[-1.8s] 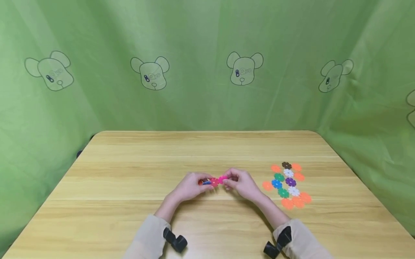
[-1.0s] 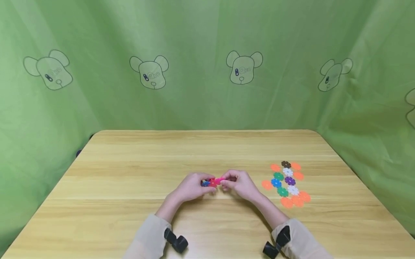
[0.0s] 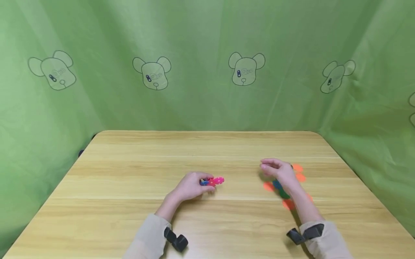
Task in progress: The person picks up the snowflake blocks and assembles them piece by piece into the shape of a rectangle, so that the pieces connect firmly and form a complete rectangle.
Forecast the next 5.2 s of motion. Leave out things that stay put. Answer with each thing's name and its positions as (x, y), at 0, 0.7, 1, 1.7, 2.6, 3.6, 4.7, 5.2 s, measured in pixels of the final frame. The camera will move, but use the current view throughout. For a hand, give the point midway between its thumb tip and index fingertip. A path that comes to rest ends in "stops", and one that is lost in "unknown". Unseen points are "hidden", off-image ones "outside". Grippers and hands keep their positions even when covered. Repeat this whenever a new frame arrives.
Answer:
orange snowflake block: (277, 169) (277, 169) (276, 169) (277, 169) (238, 176) (228, 181) stops
right hand: (271, 163) (287, 166) (285, 168) (285, 166) (247, 175) (236, 179) (234, 182) (233, 182)

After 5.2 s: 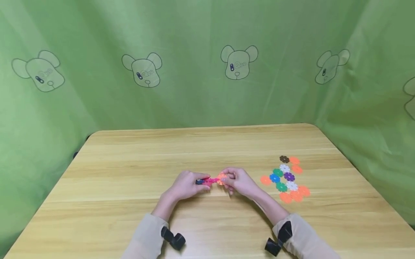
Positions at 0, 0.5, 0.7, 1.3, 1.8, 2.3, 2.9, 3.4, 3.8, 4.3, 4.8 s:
multicolored snowflake block chain: (206, 181) (205, 180) (204, 180) (203, 181) (202, 181) (200, 180) (199, 177) (198, 176) (197, 173) stops
orange snowflake block: (221, 179) (220, 178) (219, 178) (214, 180) (212, 180) (211, 178) (208, 175) (208, 174) (206, 170) (204, 167) (204, 167)
orange snowflake block: (265, 180) (265, 180) (265, 180) (265, 180) (265, 180) (265, 180) (265, 180) (264, 179) (253, 177) (221, 172) (211, 171)
left hand: (221, 181) (219, 179) (219, 178) (224, 178) (222, 179) (220, 177) (219, 173) (218, 171) (216, 168) (214, 166) (213, 167)
right hand: (230, 178) (230, 175) (229, 176) (225, 178) (235, 173) (268, 168) (273, 178) (272, 179) (261, 175) (232, 170) (223, 171)

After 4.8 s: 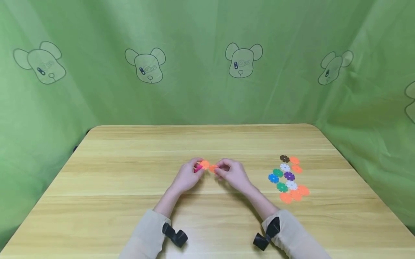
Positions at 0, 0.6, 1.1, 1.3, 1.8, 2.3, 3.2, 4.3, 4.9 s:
multicolored snowflake block chain: (197, 170) (193, 189) (194, 190) (193, 190) (193, 190) (195, 189) stops
right hand: (225, 169) (222, 169) (221, 169) (221, 170) (219, 170) (221, 170) (248, 167) (280, 176) (282, 177)

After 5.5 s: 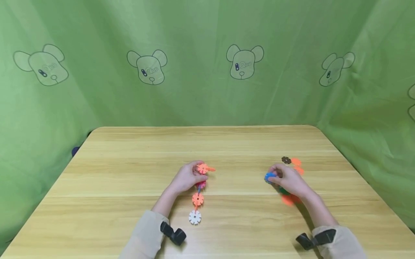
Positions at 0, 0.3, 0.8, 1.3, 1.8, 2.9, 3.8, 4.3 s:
blue snowflake block: (270, 178) (254, 175) (237, 175) (224, 171) (219, 166) (217, 167) (214, 169) (214, 169)
right hand: (276, 175) (261, 174) (245, 173) (233, 170) (228, 165) (226, 166) stops

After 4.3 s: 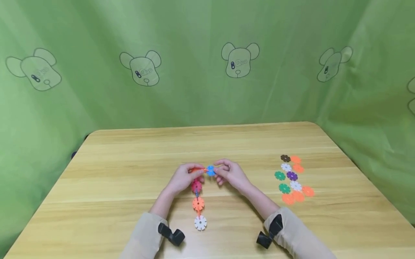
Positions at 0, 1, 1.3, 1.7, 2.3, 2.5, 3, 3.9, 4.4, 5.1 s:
brown snowflake block: (285, 158) (285, 158) (284, 158) (284, 156) (287, 159) (286, 159) (264, 158) (219, 167) stops
right hand: (223, 167) (295, 148) (296, 152) (293, 156) (294, 160) (293, 160) (273, 157) (231, 167) (230, 169) (230, 170)

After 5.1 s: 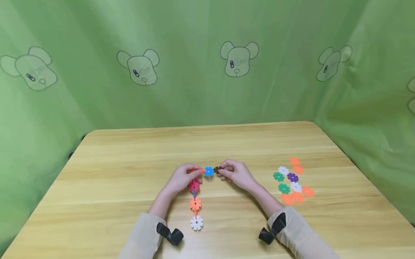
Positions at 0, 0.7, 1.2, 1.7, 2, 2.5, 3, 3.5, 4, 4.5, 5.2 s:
orange snowflake block: (294, 160) (294, 160) (294, 160) (294, 160) (294, 160) (294, 160) (296, 160) (282, 155) (235, 164) (227, 168) (226, 167)
right hand: (229, 170) (227, 173) (227, 173) (230, 169) (251, 159) (302, 153) (305, 160) (293, 153) (247, 162) (237, 166) (237, 166)

